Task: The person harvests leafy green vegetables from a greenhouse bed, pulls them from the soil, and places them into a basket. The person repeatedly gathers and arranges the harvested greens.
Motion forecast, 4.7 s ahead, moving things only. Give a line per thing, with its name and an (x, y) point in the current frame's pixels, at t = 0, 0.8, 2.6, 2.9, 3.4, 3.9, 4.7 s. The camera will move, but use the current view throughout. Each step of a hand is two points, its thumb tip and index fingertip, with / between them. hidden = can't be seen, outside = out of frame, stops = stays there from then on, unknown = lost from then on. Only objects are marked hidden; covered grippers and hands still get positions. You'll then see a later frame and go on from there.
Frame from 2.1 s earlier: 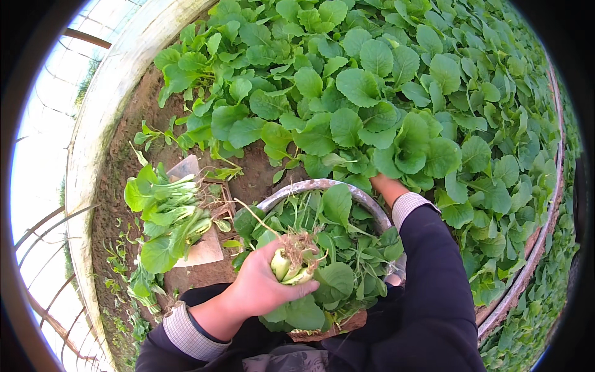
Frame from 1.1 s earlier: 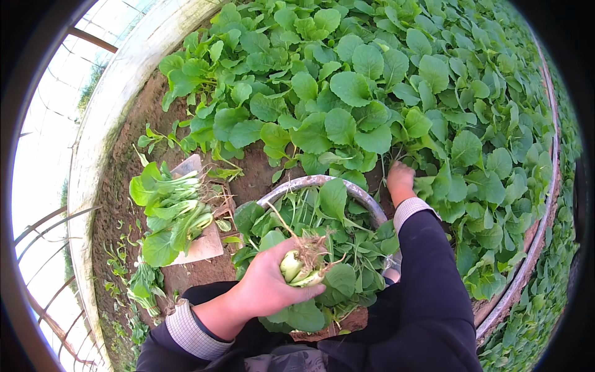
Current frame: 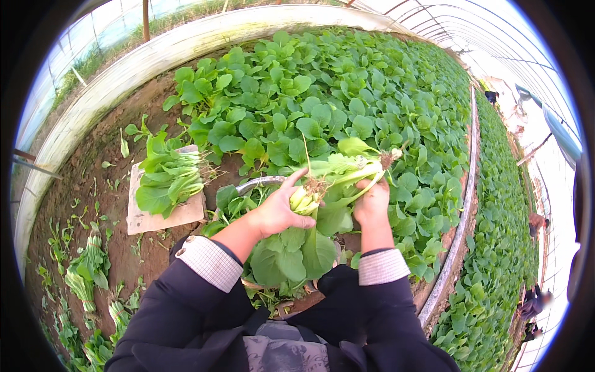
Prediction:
bunch of leafy greens with roots: (299, 226) (256, 187) (251, 182) (249, 183) (280, 227) (279, 216) (299, 230)
leafy green plant: (351, 169) (271, 155) (265, 146) (266, 150) (324, 162) (301, 206) hidden
left hand: (314, 225)/(312, 175) (273, 197)/(276, 173) (264, 188)/(269, 165) (265, 189)/(268, 167) (296, 210)/(300, 190) (294, 185)/(287, 165) (300, 205)/(299, 185)
right hand: (358, 182)/(363, 161) (318, 175)/(327, 144) (334, 153)/(334, 152) (345, 149)/(340, 149) (344, 141)/(348, 130) (290, 165)/(287, 155) (290, 174)/(299, 154)

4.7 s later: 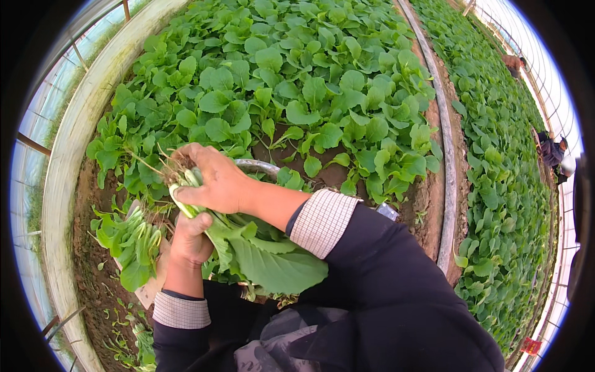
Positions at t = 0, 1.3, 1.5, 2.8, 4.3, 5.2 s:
bunch of leafy greens with roots: (232, 232) (211, 197) (179, 202) (205, 203) (228, 174) (244, 247)
leafy green plant: hidden hidden hidden hidden (339, 150) (281, 140)
left hand: (207, 215)/(210, 182) (213, 207)/(190, 173) (186, 209)/(160, 183) (210, 212)/(187, 189) (230, 190)/(213, 153) (226, 250)/(239, 186)
right hand: (178, 192)/(183, 158) (366, 190)/(369, 191) (350, 190)/(352, 189) (280, 149)/(280, 145) (316, 151)/(317, 150) (290, 130)/(291, 114)

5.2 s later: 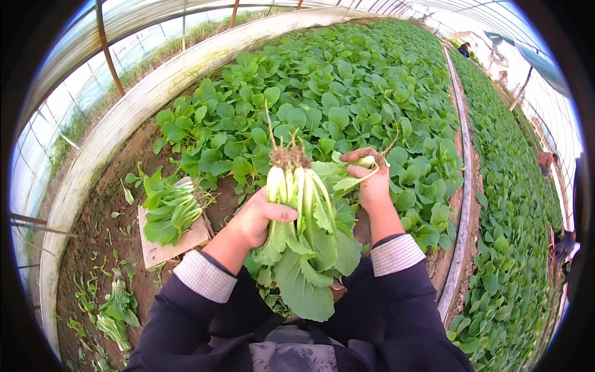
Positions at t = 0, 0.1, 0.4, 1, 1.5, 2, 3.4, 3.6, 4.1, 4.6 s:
bunch of leafy greens with roots: (302, 223) (304, 223) (290, 219) (291, 207) (282, 207) (287, 202) (305, 188) (303, 198) (297, 219) (289, 223)
leafy green plant: (342, 173) (341, 173) (320, 179) (327, 150) (294, 191) hidden hidden hidden hidden hidden
leafy green plant: hidden hidden hidden hidden hidden hidden (382, 220) (367, 201) (336, 160) (322, 173)
left hand: (295, 216)/(313, 185) (293, 212)/(312, 184) (292, 212)/(300, 185) (290, 190)/(285, 164) (281, 178)/(275, 164) (280, 175)/(276, 161) (306, 194)/(294, 166) (306, 199)/(300, 171) (306, 212)/(307, 176) (300, 212)/(302, 181)
right hand: (351, 168)/(354, 158) (344, 166)/(346, 159) (362, 132)/(353, 138) (322, 143)/(321, 136) (272, 183)/(289, 166) (259, 209)/(288, 156) (360, 219)/(361, 219) (359, 187)/(366, 179) (342, 147)/(350, 143) (359, 129)/(354, 135)

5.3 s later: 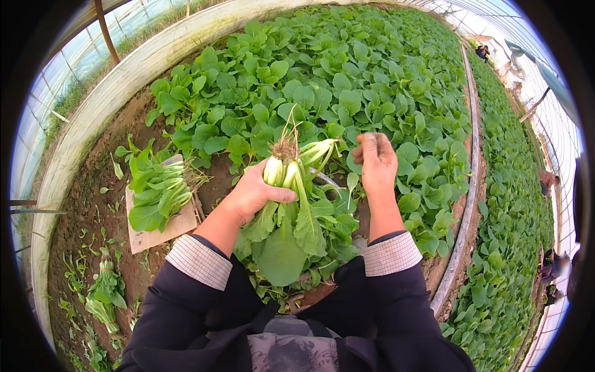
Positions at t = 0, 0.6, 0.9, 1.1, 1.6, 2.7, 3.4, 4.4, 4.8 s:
bunch of leafy greens with roots: (284, 214) (303, 216) (301, 216) (294, 213) (303, 205) (308, 196) (310, 196) (300, 218) (296, 223)
leafy green plant: (314, 154) (331, 162) (331, 162) (312, 193) hidden hidden hidden hidden hidden
leafy green plant: hidden hidden hidden hidden hidden (408, 232) (388, 237) (373, 160) (364, 161)
left hand: (295, 197)/(294, 165) (300, 198)/(303, 168) (295, 197)/(300, 159) (289, 191)/(294, 163) (298, 190)/(301, 160) (300, 198)/(290, 165) (302, 203)/(299, 169) (304, 217)/(312, 173) (302, 221)/(315, 175)
right hand: (358, 136)/(352, 141) (334, 147)/(336, 130) (321, 146)/(324, 145) (308, 153)/(296, 153) (301, 162)/(299, 146) (384, 226)/(388, 223) (388, 220)/(390, 215) (382, 156)/(392, 145) (373, 156)/(388, 143)

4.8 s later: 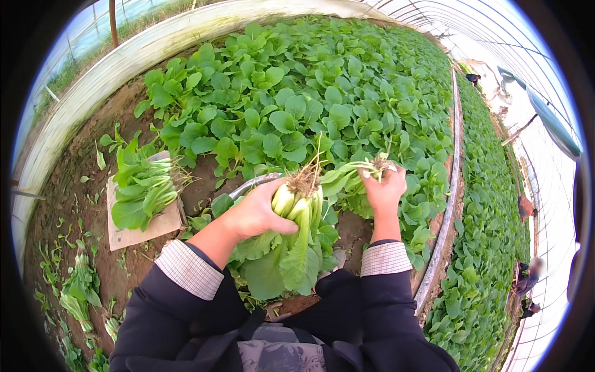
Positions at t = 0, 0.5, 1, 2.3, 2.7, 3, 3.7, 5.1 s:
bunch of leafy greens with roots: (288, 232) (294, 236) (280, 229) (285, 213) (291, 219) (275, 214) (291, 196) (312, 220)
leafy green plant: (351, 177) (340, 160) (330, 178) hidden hidden hidden hidden hidden
left hand: (295, 231)/(309, 187) (303, 228)/(314, 181) (289, 221)/(298, 183) (296, 203)/(295, 162) (303, 202)/(295, 168) (289, 186)/(283, 164) (277, 169)/(283, 153) (300, 204)/(302, 178)
right hand: (362, 173)/(376, 162) (354, 150)/(358, 148) (360, 145)/(353, 137) (305, 155)/(312, 158) (302, 155)/(291, 147) (300, 151)/(285, 141) (340, 151)/(346, 143) (371, 246)/(378, 247)

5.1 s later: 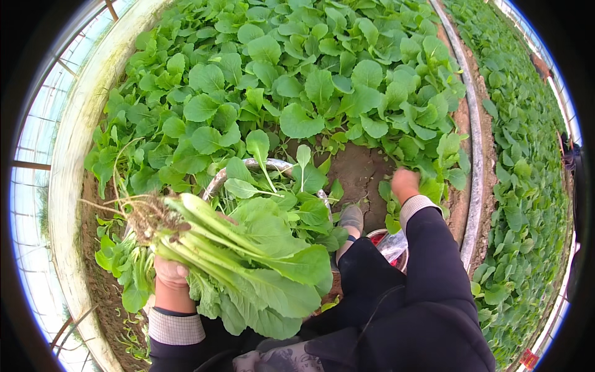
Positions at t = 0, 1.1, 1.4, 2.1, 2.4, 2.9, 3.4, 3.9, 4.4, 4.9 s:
bunch of leafy greens with roots: (232, 259) (213, 293) (201, 286) (209, 294) (201, 288) (205, 282) (199, 285) (201, 296) (157, 319) (87, 297)
leafy green plant: (414, 186) (203, 231) (180, 212) (185, 219) (215, 246) hidden hidden hidden hidden hidden
left hand: (185, 271)/(204, 200) (188, 285)/(201, 240) (171, 278)/(181, 233) (177, 281)/(189, 233) (182, 272)/(184, 234) (185, 273)/(173, 225) (181, 283)/(158, 215) (181, 308)/(146, 215) (130, 325)/(118, 267) (94, 285)/(71, 274)
right hand: (392, 177)/(402, 174) (197, 126)/(204, 167) (233, 148)/(251, 127) (181, 192)/(171, 180) (179, 225)/(171, 212) (171, 209)/(172, 199) (158, 241)/(160, 198) (164, 270)/(156, 196) (99, 298)/(89, 230) (71, 233)/(80, 250)

